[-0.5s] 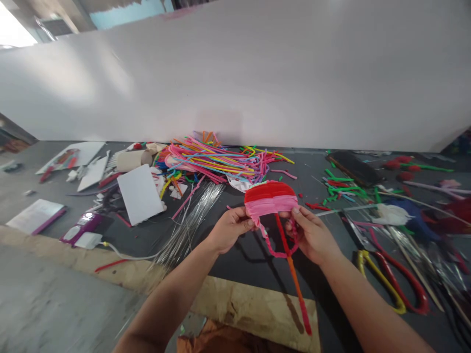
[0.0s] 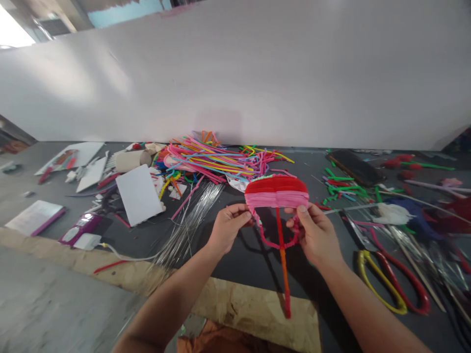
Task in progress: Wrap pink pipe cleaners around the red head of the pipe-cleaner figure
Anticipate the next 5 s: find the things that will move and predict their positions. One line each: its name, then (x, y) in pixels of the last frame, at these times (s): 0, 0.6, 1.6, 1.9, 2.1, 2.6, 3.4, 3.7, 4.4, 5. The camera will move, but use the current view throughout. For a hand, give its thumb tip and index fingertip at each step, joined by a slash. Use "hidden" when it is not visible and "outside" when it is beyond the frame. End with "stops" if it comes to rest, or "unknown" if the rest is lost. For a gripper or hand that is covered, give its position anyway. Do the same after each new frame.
red and pink pipe-cleaner figure: (277, 208) (273, 209) (275, 208) (272, 214) (275, 216) (267, 217) (264, 199) (265, 199) (273, 201) (280, 218)
scissors with yellow and red handles: (380, 265) (380, 265) (380, 265) (380, 265) (380, 265) (391, 268) (313, 269) (297, 264) (301, 263) (296, 262)
left hand: (254, 213)/(254, 212) (252, 211)/(250, 214) (259, 217)/(252, 208) (261, 219)/(250, 201) (261, 217)/(253, 206) (253, 211)/(250, 216) (253, 211)/(252, 207) (251, 212)/(250, 210) (256, 216)/(253, 215) (260, 223)/(255, 220)
right hand: (299, 206)/(294, 206) (295, 211)/(290, 210) (277, 224)/(273, 219) (287, 235)/(279, 227) (348, 253)/(346, 244) (388, 270)/(389, 246) (317, 271)/(309, 244) (297, 268)/(289, 238) (305, 265)/(293, 238) (305, 264)/(290, 238)

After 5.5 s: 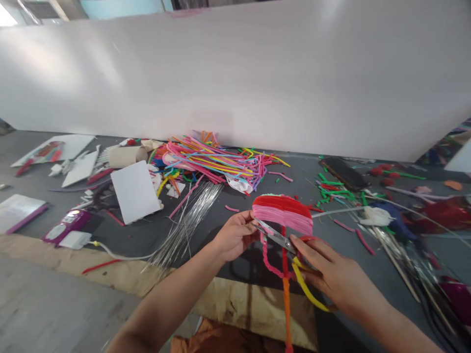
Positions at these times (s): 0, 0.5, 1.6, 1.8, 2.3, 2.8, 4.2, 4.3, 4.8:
red and pink pipe-cleaner figure: (283, 222) (275, 208) (276, 210) (275, 211) (268, 208) (265, 210) (263, 202) (260, 198) (270, 192)
scissors with yellow and red handles: (297, 257) (344, 247) (356, 254) stops
left hand: (264, 230)/(261, 221) (258, 215)/(256, 216) (262, 219)/(260, 218) (265, 221)/(261, 219) (261, 216)/(259, 212) (262, 217)/(260, 215) (251, 208)/(244, 202) (248, 206)/(241, 200) (252, 209)/(252, 207)
right hand: (304, 262)/(287, 239) (341, 252)/(335, 226) (268, 226)/(264, 228) (270, 225)/(266, 229) (267, 229)/(266, 224) (266, 232)/(260, 226) (286, 210)/(288, 207) (279, 216)/(274, 220) (262, 230)/(259, 236)

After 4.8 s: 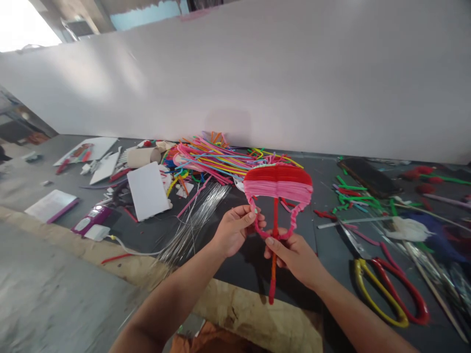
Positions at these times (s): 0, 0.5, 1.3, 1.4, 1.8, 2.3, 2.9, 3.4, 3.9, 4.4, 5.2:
red and pink pipe-cleaner figure: (277, 196) (273, 198) (263, 202) (269, 200) (276, 199) (270, 198) (279, 201) (276, 201) stops
left hand: (257, 214)/(258, 212) (257, 212)/(255, 216) (258, 225)/(253, 226) (258, 221)/(256, 223) (254, 208)/(256, 214) (255, 208)/(253, 215) (263, 215)/(257, 222) (278, 238)/(261, 215) (281, 241)/(267, 220) (280, 248)/(269, 218) (277, 237)/(266, 221)
right hand: (267, 237)/(264, 242) (264, 237)/(262, 243) (265, 247)/(255, 253) (263, 245)/(256, 250) (261, 236)/(262, 242) (284, 221)/(277, 213) (301, 212)/(296, 216) (295, 211)/(289, 213) (297, 211)/(295, 212) (285, 220)/(283, 217) (284, 220)/(280, 216)

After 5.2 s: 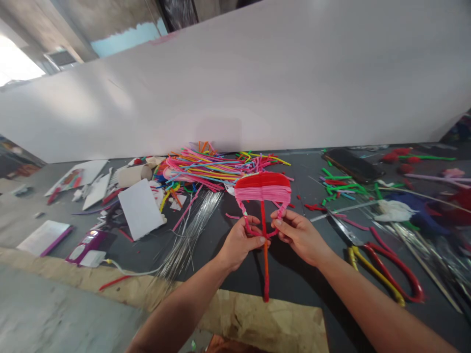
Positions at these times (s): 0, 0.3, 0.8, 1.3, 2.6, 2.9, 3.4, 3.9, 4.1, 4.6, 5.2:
red and pink pipe-cleaner figure: (263, 200) (265, 198) (263, 200) (260, 203) (262, 219) (262, 220) (263, 220) (262, 222) (262, 223) (253, 214) (259, 217)
left hand: (270, 238)/(259, 223) (265, 234)/(260, 220) (242, 211)/(246, 209) (241, 212)/(241, 219) (241, 209)/(239, 216) (240, 208)/(238, 215) (241, 209)/(239, 216) (256, 221)/(247, 211) (254, 221)/(245, 210) (248, 213)/(243, 208) (273, 288)/(265, 258)
right hand: (274, 220)/(272, 217) (276, 219)/(273, 215) (275, 221)/(273, 218) (273, 223)/(270, 220) (291, 208)/(288, 211) (290, 210)/(285, 209) (288, 212)/(285, 211) (279, 217)/(275, 214) (278, 218)/(275, 215) (290, 216)/(282, 205) (355, 258)/(340, 243)

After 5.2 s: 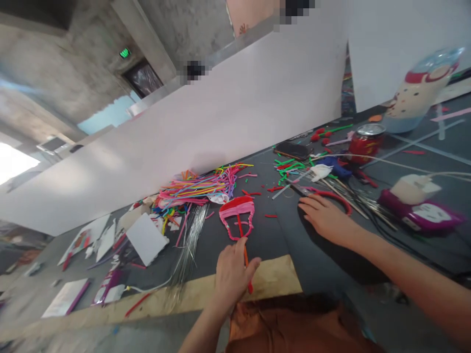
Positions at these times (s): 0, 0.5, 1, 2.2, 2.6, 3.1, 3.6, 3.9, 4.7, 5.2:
red and pink pipe-cleaner figure: (238, 213) (237, 215) (232, 220) (243, 228) (252, 217) stops
left hand: (254, 257)/(246, 239) (247, 258)/(242, 239) (231, 257)/(233, 243) (231, 289)/(238, 271) (244, 256)/(248, 244) (190, 199)/(194, 196) (200, 194)/(203, 194) (189, 190)/(193, 189) (205, 187)/(208, 188) (194, 177)/(194, 179)
right hand: (306, 214)/(296, 209) (270, 219)/(269, 216) (269, 213)/(269, 214) (258, 183)/(258, 182) (267, 193)/(265, 190) (269, 209)/(266, 208) stops

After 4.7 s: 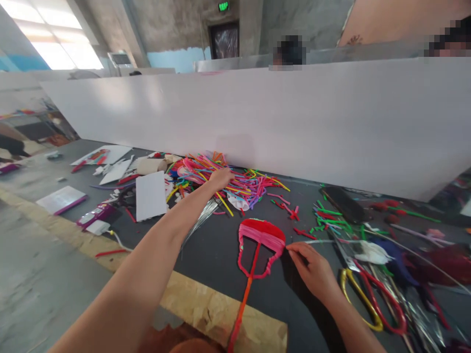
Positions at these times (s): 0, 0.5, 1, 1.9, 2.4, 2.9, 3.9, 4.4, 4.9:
long pink pipe cleaner: hidden hidden (221, 134) (294, 227) (314, 233) (319, 263) (305, 257) (289, 253) (275, 250)
left hand: (230, 178)/(232, 181) (228, 163)/(225, 165) (219, 114)/(219, 121) (282, 231)/(294, 217) (254, 182)/(259, 176) (252, 244)/(251, 244) (247, 237)/(247, 239) (237, 239)/(239, 240) (230, 231)/(233, 234)
right hand: (292, 251)/(286, 250) (293, 250)/(286, 249) (291, 251)/(286, 249) (325, 256)/(315, 239) (342, 255)/(334, 246) (306, 261)/(303, 264) (288, 256)/(281, 254) (271, 249)/(270, 251) (272, 251)/(271, 250)

